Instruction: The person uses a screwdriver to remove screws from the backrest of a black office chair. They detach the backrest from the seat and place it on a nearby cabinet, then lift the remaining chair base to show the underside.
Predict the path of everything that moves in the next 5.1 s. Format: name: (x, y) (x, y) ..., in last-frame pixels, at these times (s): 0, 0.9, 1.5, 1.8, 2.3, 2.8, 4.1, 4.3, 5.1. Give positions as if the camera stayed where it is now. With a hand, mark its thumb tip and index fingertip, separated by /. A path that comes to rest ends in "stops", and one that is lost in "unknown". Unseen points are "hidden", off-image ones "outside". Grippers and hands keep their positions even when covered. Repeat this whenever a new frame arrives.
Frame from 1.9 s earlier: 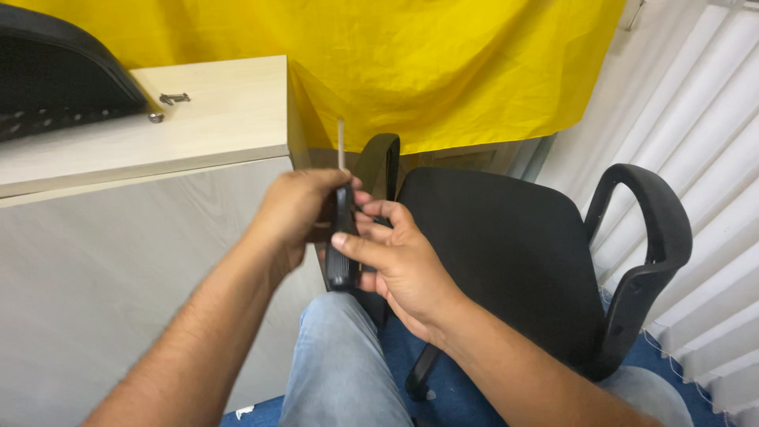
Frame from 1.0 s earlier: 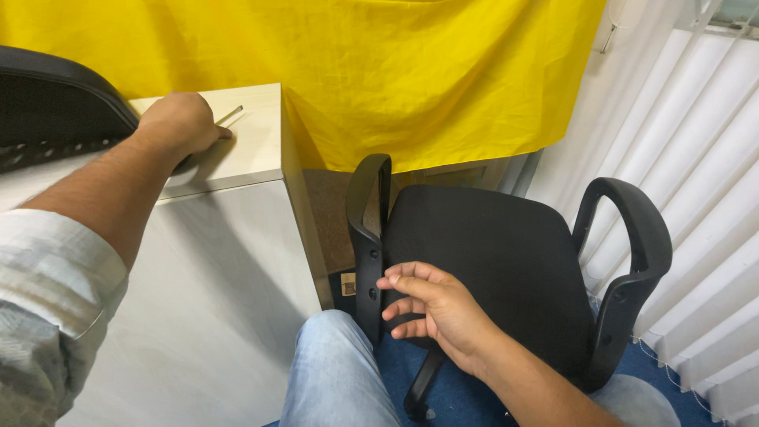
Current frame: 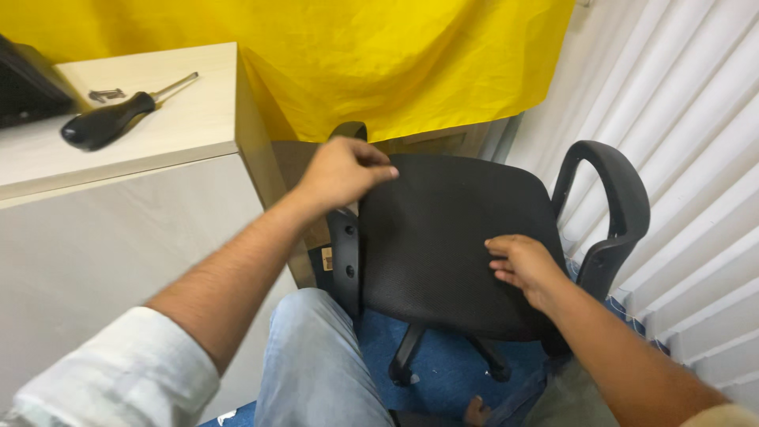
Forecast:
black office chair without backrest: (457, 243) (471, 248) (486, 261) (488, 258) (514, 233) (580, 226) (588, 303) (590, 314) (618, 316)
left hand: (387, 173)/(379, 165) (393, 198)/(369, 216) (393, 190)/(375, 208) (397, 193)/(377, 215) (413, 157)/(417, 178) (385, 131)/(421, 148) (336, 164)/(380, 161) (320, 178)/(372, 166) (297, 264)/(359, 195)
right hand: (489, 241)/(487, 243) (551, 221)/(562, 241) (573, 230)/(570, 248) (577, 230)/(570, 252) (639, 225)/(629, 249) outside outside outside outside

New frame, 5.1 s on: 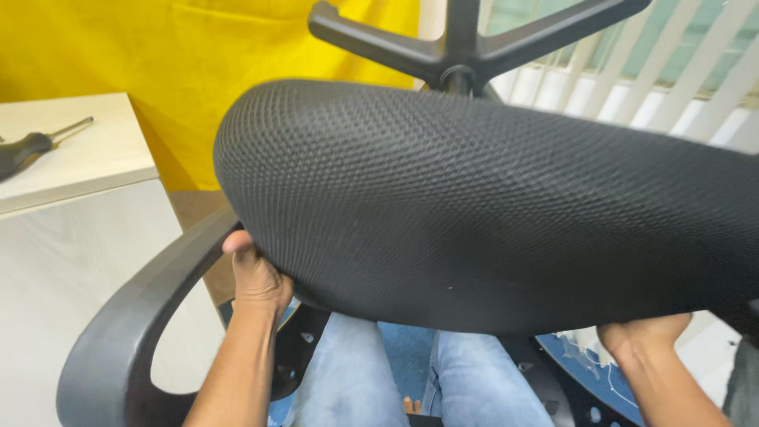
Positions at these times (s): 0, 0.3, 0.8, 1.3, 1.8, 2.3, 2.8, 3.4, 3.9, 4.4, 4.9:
black office chair without backrest: (474, 219) (482, 223) (479, 224) (490, 245) (490, 336) (476, 340) (477, 338) (473, 341) (473, 354) (469, 362) (468, 322)
left hand: (227, 254)/(279, 202) (230, 253)/(275, 206) (237, 246)/(282, 203) (247, 256)/(290, 222) (260, 262)/(279, 233) (272, 251)/(294, 241) (273, 257)/(299, 249) (259, 282)/(294, 268) (258, 299)/(292, 323) (298, 267)/(294, 304) (282, 269)/(281, 305)
right hand: (675, 272)/(643, 251) (602, 302)/(606, 302) (604, 30)/(593, 45) (580, 228)/(582, 233) (589, 308)/(607, 301) (589, 306)/(582, 324) (600, 308)/(601, 347) (603, 330)/(598, 351) (600, 322)/(598, 338) (614, 340)/(601, 344) (593, 321)/(590, 331)

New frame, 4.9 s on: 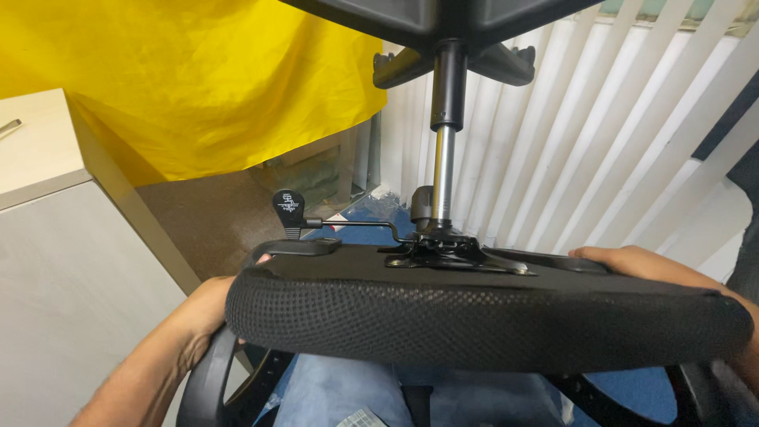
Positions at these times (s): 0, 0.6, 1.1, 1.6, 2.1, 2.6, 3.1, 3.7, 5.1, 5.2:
black office chair without backrest: (463, 297) (446, 232) (424, 219) (416, 220) (400, 232) (396, 236) (398, 237) (394, 241) (390, 211) (397, 217)
left hand: (265, 264)/(268, 301) (277, 245)/(267, 265) (283, 219)/(282, 245) (286, 226)/(285, 247) (288, 237)/(285, 253) (286, 245)/(286, 267) (281, 242)/(289, 262) (284, 282)/(278, 290) (295, 247)/(284, 257) (307, 249)/(297, 259)
right hand: (586, 282)/(583, 291) (544, 220)/(550, 237) (536, 214)/(543, 235) (524, 205)/(531, 225) (533, 200)/(536, 214) (529, 203)/(532, 210) (517, 197)/(518, 204) (505, 196)/(507, 205) (521, 169)/(551, 158) (524, 155)/(552, 140)

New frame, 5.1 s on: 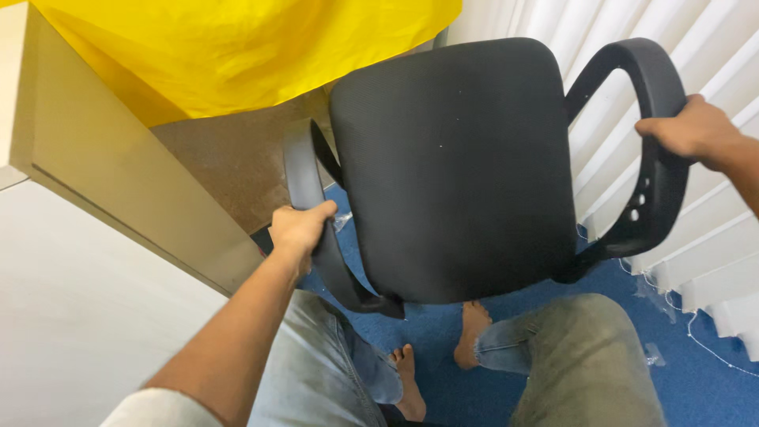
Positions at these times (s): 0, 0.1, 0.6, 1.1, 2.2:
black office chair without backrest: (453, 172) (461, 181) (485, 208) (470, 194) (474, 214)
left hand: (334, 207)/(321, 217) (346, 215)/(334, 223) (388, 230)/(369, 230) (414, 213)/(411, 227) (351, 172)/(335, 173)
right hand: (644, 130)/(694, 119) (654, 111)/(705, 92) (643, 79)/(690, 47) (464, 280)/(460, 255) (650, 232)/(696, 252)

